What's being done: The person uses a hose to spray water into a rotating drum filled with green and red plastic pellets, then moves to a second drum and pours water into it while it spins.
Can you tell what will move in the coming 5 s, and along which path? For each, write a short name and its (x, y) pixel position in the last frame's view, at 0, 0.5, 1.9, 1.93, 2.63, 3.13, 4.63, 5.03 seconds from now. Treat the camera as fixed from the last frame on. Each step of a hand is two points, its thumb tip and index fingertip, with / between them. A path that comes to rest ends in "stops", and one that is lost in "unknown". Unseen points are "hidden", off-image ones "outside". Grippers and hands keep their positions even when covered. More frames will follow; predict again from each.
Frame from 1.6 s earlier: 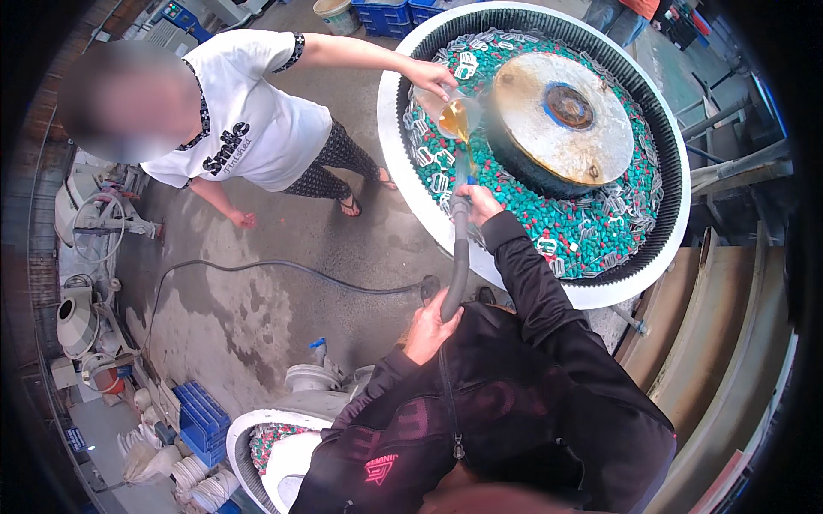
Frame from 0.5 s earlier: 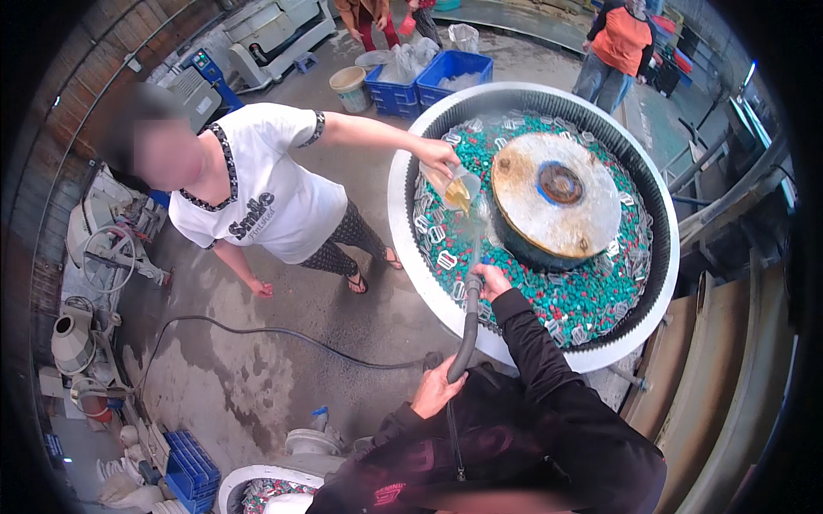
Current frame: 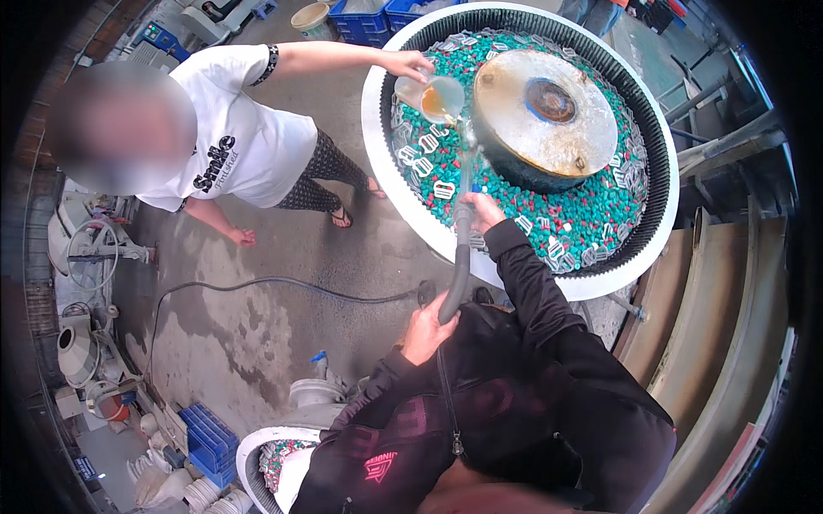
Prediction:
gray rubber water hose: (463, 261) (460, 271) (479, 293) (479, 290) (396, 224) (367, 224) (358, 216) (370, 242)
left hand: (457, 314)/(452, 288) (449, 325)/(445, 299) (442, 334)/(466, 291) (443, 334)/(465, 290) (345, 265)/(353, 219) (309, 256)/(328, 220) (317, 256)/(323, 220) (319, 269)/(333, 239)
right hand: (462, 198)/(457, 199) (464, 208)/(461, 208) (502, 236)/(495, 234) (499, 231)/(491, 230) (437, 168)/(436, 167) (420, 180)/(421, 180) (399, 158)/(401, 158) (427, 202)/(430, 199)

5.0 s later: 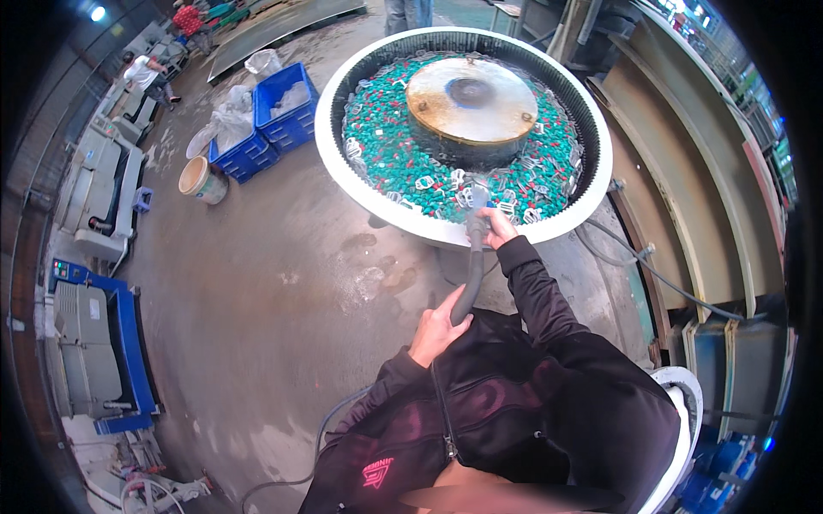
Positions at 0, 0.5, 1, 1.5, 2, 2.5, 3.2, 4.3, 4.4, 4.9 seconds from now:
gray rubber water hose: (476, 270) (508, 263) (526, 262) (498, 272) (503, 276) (495, 271) (465, 272) (486, 273) (489, 271) (499, 261)
left hand: (470, 317)/(462, 283) (498, 314)/(494, 280) (540, 306)/(525, 275) (524, 316)/(502, 286) (523, 323)/(505, 290) (507, 316)/(490, 286) (466, 323)/(454, 288) (474, 324)/(468, 283) (478, 321)/(472, 280) (493, 307)/(485, 267)
right hand: (478, 212)/(474, 212) (519, 202)/(515, 200) (521, 203)/(514, 203) (471, 214)/(464, 215) (478, 217)/(471, 216) (476, 211)/(470, 212) (456, 211)/(449, 211) (489, 213)/(482, 214) (492, 212)/(485, 214) (498, 207)/(490, 210)

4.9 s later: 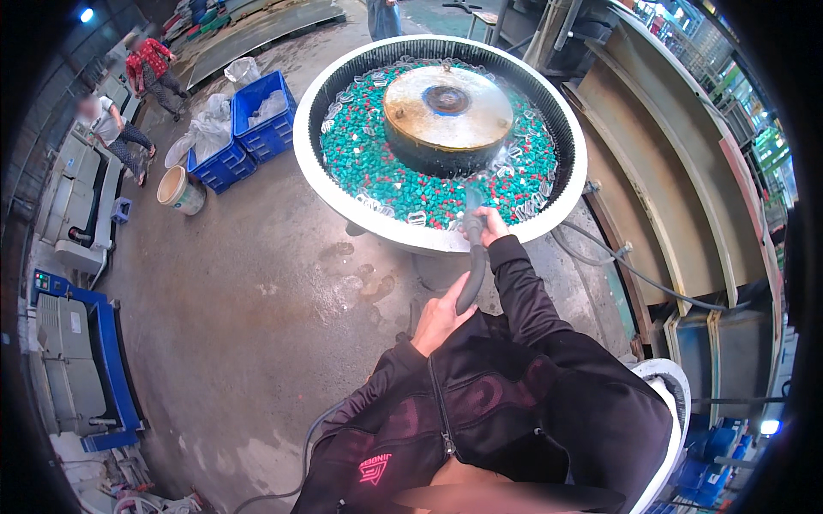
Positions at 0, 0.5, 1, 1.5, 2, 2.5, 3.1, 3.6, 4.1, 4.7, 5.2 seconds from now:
gray rubber water hose: (478, 263) (504, 267) (538, 259) (534, 257) (547, 259) (516, 265) (526, 277) (514, 280) (530, 283) (542, 279) (521, 270)
left hand: (475, 308)/(466, 269) (507, 307)/(496, 269) (556, 297)/(542, 265) (559, 297)/(551, 291) (566, 301)/(557, 296) (549, 303)/(540, 297) (541, 319)/(535, 310) (538, 325)/(532, 317) (549, 326)/(542, 318) (554, 326)/(550, 317) (545, 314)/(541, 306)
right hand: (475, 211)/(468, 214) (499, 216)/(493, 217) (519, 211)/(510, 214) (511, 205)/(504, 211) (529, 205)/(520, 208) (482, 215)/(474, 220) (511, 222)/(504, 223) (490, 222)/(483, 225) (516, 228)/(509, 231) (534, 224)/(525, 223) (501, 213)/(493, 215)

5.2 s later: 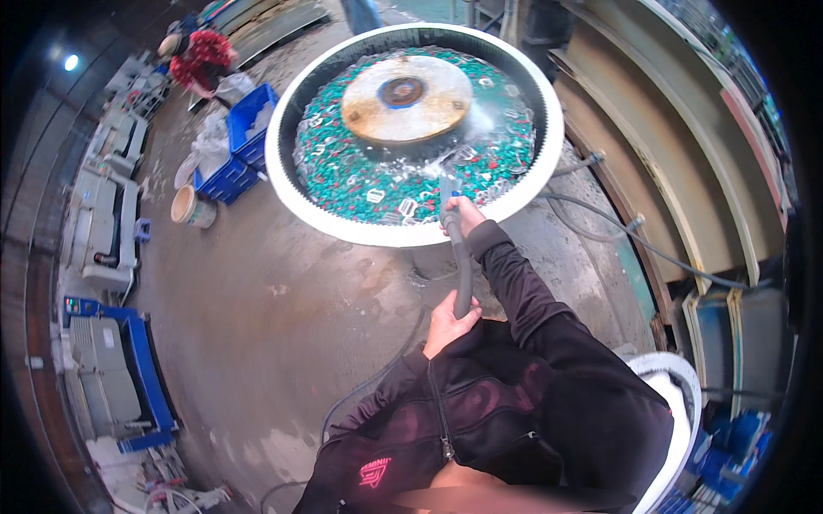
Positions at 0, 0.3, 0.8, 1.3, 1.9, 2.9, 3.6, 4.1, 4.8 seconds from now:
gray rubber water hose: (463, 263) (440, 263) (453, 260) (478, 255) (438, 253) (368, 280) (370, 280) (366, 270) (375, 261)
left hand: (478, 311)/(474, 304) (463, 310)/(456, 303) (470, 307)/(463, 299) (486, 305)/(482, 294) (465, 294)/(455, 286) (383, 334)/(377, 325) (370, 336)/(366, 328) (364, 327)/(359, 317) (360, 311)/(347, 282)
right hand: (447, 203)/(443, 205) (412, 210)/(409, 212) (430, 207)/(427, 210) (465, 201)/(460, 204) (402, 207)/(400, 210) (344, 218)/(344, 219) (358, 218)/(361, 216) (359, 210)/(359, 211) (373, 206)/(373, 208)

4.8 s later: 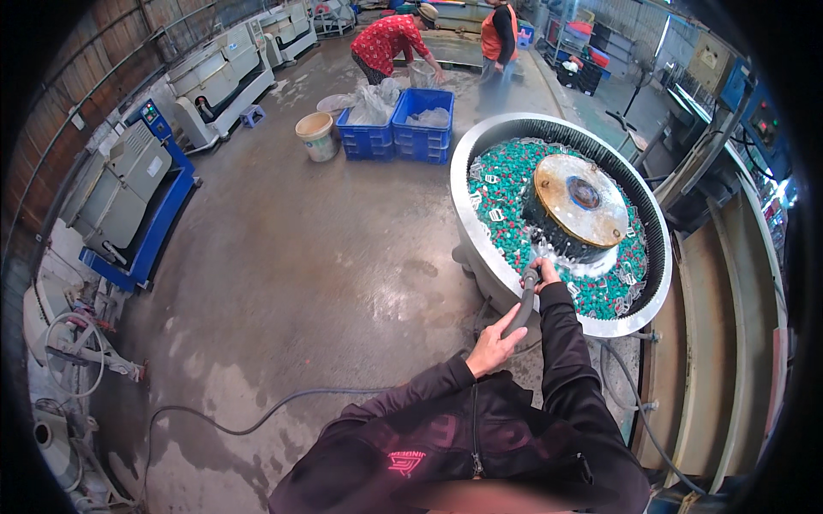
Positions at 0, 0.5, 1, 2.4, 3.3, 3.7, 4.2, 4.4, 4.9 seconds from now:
gray rubber water hose: (526, 305) (524, 311) (536, 314) (535, 311) (560, 328) (562, 321) (559, 322) (558, 317) (558, 325)
left hand: (525, 334)/(519, 305) (524, 349)/(523, 321) (545, 353)/(547, 329) (546, 350)/(547, 327) (559, 366)/(557, 331) (551, 357)/(554, 322) stops
right hand: (534, 262)/(531, 264) (531, 262)/(528, 262) (535, 266)/(531, 266) (534, 258)/(531, 261) (564, 291)/(559, 295) stops

